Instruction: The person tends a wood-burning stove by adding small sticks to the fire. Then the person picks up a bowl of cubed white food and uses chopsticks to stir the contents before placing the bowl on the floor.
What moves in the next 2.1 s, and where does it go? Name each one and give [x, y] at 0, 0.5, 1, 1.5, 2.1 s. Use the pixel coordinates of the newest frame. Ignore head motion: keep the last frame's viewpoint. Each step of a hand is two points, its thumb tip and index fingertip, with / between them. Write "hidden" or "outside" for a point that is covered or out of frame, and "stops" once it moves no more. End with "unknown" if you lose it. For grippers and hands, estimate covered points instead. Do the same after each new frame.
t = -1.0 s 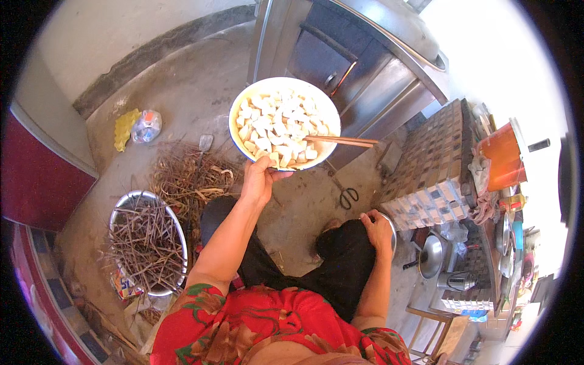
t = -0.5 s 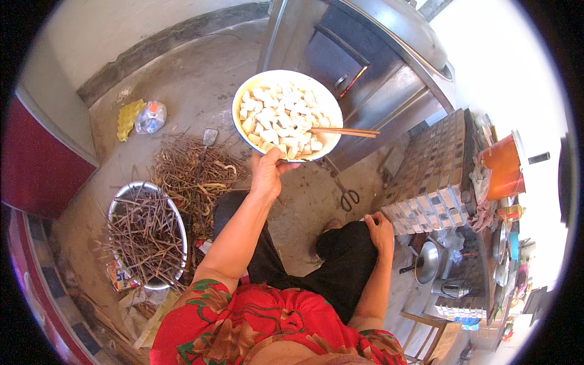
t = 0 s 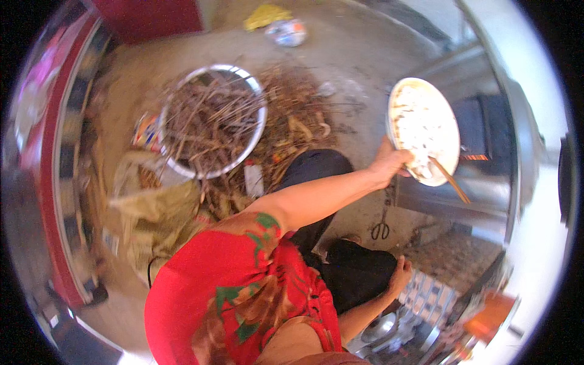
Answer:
bowl of cubed white food with chopsticks: [423, 130] [312, 93] [217, 130] [218, 128] [219, 141]
left hand: [411, 155]/[406, 138] [288, 125]/[291, 104] [210, 160]/[211, 147] [210, 160]/[209, 156] [358, 294]/[363, 291]

